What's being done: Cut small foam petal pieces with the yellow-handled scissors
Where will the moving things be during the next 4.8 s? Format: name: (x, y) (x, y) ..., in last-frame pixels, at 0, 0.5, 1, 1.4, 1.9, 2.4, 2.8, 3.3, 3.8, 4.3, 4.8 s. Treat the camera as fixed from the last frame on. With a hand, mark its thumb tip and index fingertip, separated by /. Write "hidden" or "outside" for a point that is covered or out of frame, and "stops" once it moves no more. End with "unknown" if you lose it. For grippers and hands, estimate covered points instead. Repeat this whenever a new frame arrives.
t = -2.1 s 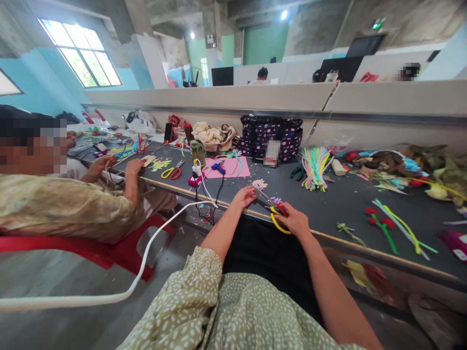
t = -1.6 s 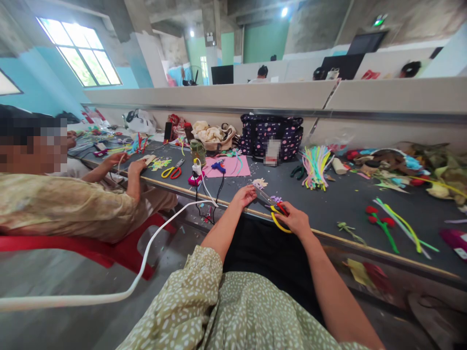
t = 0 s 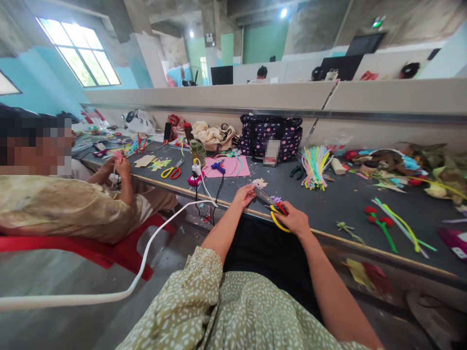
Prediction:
small pink foam petal piece: (252, 186) (253, 186) (253, 187) (253, 187) (253, 186) (248, 187) (241, 184) (244, 187) stops
left hand: (255, 187)/(253, 186) (255, 187)/(253, 186) (256, 187)/(254, 188) (255, 188)/(254, 188) (256, 187)/(254, 187) (250, 189)/(248, 190) stops
right hand: (275, 213)/(279, 207) (275, 214)/(279, 207) (275, 214)/(279, 207) (275, 214)/(278, 207) (276, 213)/(279, 206) (272, 213)/(277, 203) (270, 209)/(275, 198) (270, 212)/(274, 203) stops

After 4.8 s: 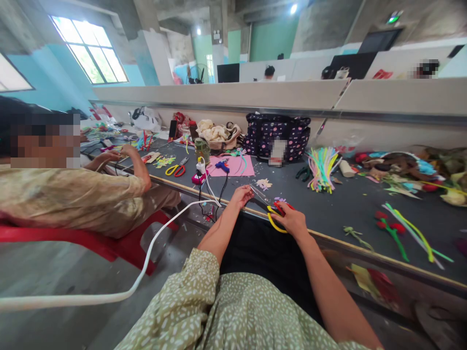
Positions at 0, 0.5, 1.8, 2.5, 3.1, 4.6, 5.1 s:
yellow and red handled scissors: (269, 208) (273, 206) (284, 200) (284, 200) (290, 198) (275, 204) (272, 207)
small pink foam petal piece: (249, 187) (250, 187) (262, 188) hidden hidden hidden hidden
small pink foam petal piece: hidden hidden hidden (237, 178) hidden (255, 184) (254, 186)
left hand: (254, 187)/(250, 189) (253, 187)/(251, 187) (257, 191)/(258, 188) (242, 182)/(242, 177) unknown
right hand: (272, 214)/(276, 204) (274, 212)/(280, 203) (284, 205)/(287, 201) (283, 206)/(287, 201) (289, 204)/(292, 200) (277, 210)/(281, 203) (274, 212)/(279, 204)

